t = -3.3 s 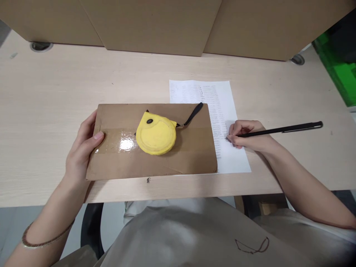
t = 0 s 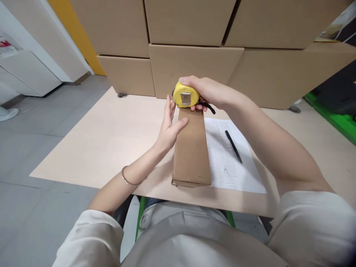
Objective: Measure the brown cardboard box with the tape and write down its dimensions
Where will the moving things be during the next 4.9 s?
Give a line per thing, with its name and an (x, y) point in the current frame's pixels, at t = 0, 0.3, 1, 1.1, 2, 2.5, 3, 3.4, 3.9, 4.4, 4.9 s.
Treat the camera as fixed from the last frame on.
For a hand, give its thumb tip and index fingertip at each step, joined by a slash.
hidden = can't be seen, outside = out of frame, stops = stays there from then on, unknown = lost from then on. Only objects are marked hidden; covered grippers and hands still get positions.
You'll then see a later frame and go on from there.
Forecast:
small brown cardboard box: (191, 147) (192, 145) (188, 144) (179, 141) (193, 151) (192, 157) (193, 154) (193, 154) (192, 158) (192, 150) (186, 146)
yellow tape measure: (185, 95) (194, 94) (217, 93) (218, 90) (226, 114) (174, 117) (201, 119) (224, 120) (184, 121) (198, 101) (242, 137)
left hand: (187, 119)/(171, 92) (185, 119)/(171, 95) (183, 118)/(172, 94) (177, 118)/(169, 96) (181, 136)/(180, 127) (182, 128)/(168, 110) (177, 130)/(167, 115) (177, 130)/(168, 115) (178, 129)/(161, 116) (170, 180)/(158, 145) (153, 126)/(157, 126)

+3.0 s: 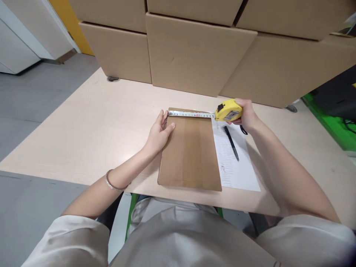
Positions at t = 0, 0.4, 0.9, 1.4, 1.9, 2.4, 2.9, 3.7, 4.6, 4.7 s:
small brown cardboard box: (190, 150) (189, 149) (188, 154) (190, 146) (183, 141) (186, 148) (186, 153) (187, 148) stops
yellow tape measure: (202, 112) (224, 115) (183, 114) (199, 93) (247, 136) (220, 126) (150, 119) (241, 132) (185, 120) (191, 133)
left hand: (174, 123)/(163, 105) (175, 123)/(164, 106) (175, 122)/(157, 107) (164, 177)/(153, 140) (148, 117)/(152, 117) (156, 136)/(146, 115) (156, 137)/(146, 115) (155, 136)/(148, 117) stops

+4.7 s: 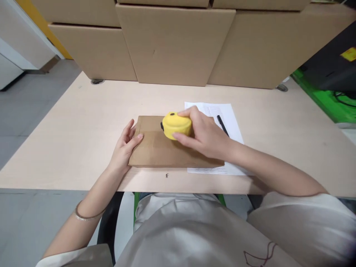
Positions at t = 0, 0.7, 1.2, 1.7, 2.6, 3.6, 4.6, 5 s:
yellow tape measure: (176, 126) (181, 136) stops
black pen: (223, 126) (228, 131) (263, 139) (264, 139) (265, 138) (267, 138) (271, 138) (268, 134)
left hand: (143, 132)/(134, 118) (144, 132)/(141, 122) stops
right hand: (168, 135)/(175, 123) (226, 133)/(234, 144) (228, 145)/(239, 145) (226, 149)/(238, 149) (225, 149)/(238, 149) (225, 149)/(240, 149) (226, 148)/(242, 149) (226, 146)/(243, 148)

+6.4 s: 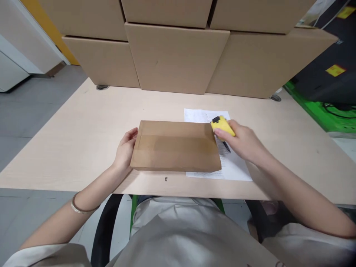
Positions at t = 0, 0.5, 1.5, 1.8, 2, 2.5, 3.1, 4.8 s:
small brown cardboard box: (176, 145) (155, 127) (184, 141) (184, 139) (183, 137) (181, 138) (157, 140) (178, 152)
yellow tape measure: (222, 127) (211, 84) (171, 85) (206, 83) (202, 86) (204, 81) (229, 86) (208, 115)
left hand: (142, 139)/(140, 130) (114, 131)/(117, 112) (172, 112)/(156, 84) (172, 114)/(161, 86) (173, 114)/(162, 88) (171, 113)/(159, 85) (147, 120)/(148, 107) (157, 128)/(152, 112)
right hand: (213, 128)/(227, 133) (207, 71)/(195, 84) (154, 69)/(173, 89) (194, 62)/(198, 87) (194, 70)/(199, 88) (199, 58)/(200, 80) (230, 68)/(219, 86) (206, 103)/(207, 116)

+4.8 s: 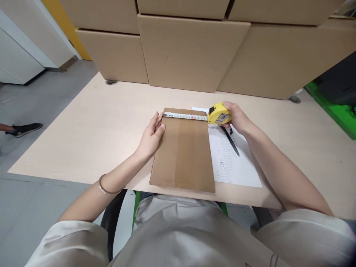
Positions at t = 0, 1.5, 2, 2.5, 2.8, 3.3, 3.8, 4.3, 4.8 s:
small brown cardboard box: (184, 151) (185, 139) (184, 146) (184, 152) (186, 151) (183, 146) (184, 147) (182, 146) (180, 146)
yellow tape measure: (219, 114) (242, 103) (241, 139) (146, 117) (163, 119) (240, 127) (240, 121) (190, 124) (191, 142)
left hand: (164, 125)/(159, 109) (136, 119)/(145, 117) (147, 125)/(151, 120) (153, 136)/(138, 110) (152, 137)/(143, 112) (152, 136)/(146, 114) (152, 136)/(142, 112) (153, 133)/(150, 119) (153, 132)/(152, 120)
right hand: (217, 101)/(217, 115) (242, 90)/(230, 105) (237, 128)/(233, 138) (126, 101)/(148, 116) (148, 107)/(165, 118) (240, 116)/(235, 127) (238, 106)/(231, 122) (181, 136)/(188, 121) (230, 135)/(243, 144)

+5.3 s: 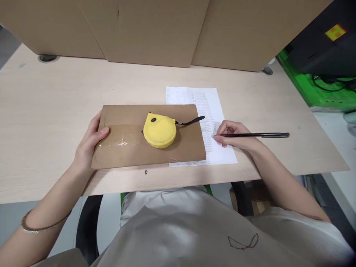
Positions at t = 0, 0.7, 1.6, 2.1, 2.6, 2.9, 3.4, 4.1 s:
black pen: (253, 135) (250, 131) (251, 130) (252, 130) (253, 131) (255, 132) (241, 110) hidden
right hand: (210, 138)/(221, 136) (209, 141)/(221, 141) (209, 140)/(224, 140) (209, 140)/(225, 140) (210, 140)/(226, 140) (211, 139)/(227, 140) (216, 124)/(233, 135) (171, 120)/(185, 109)

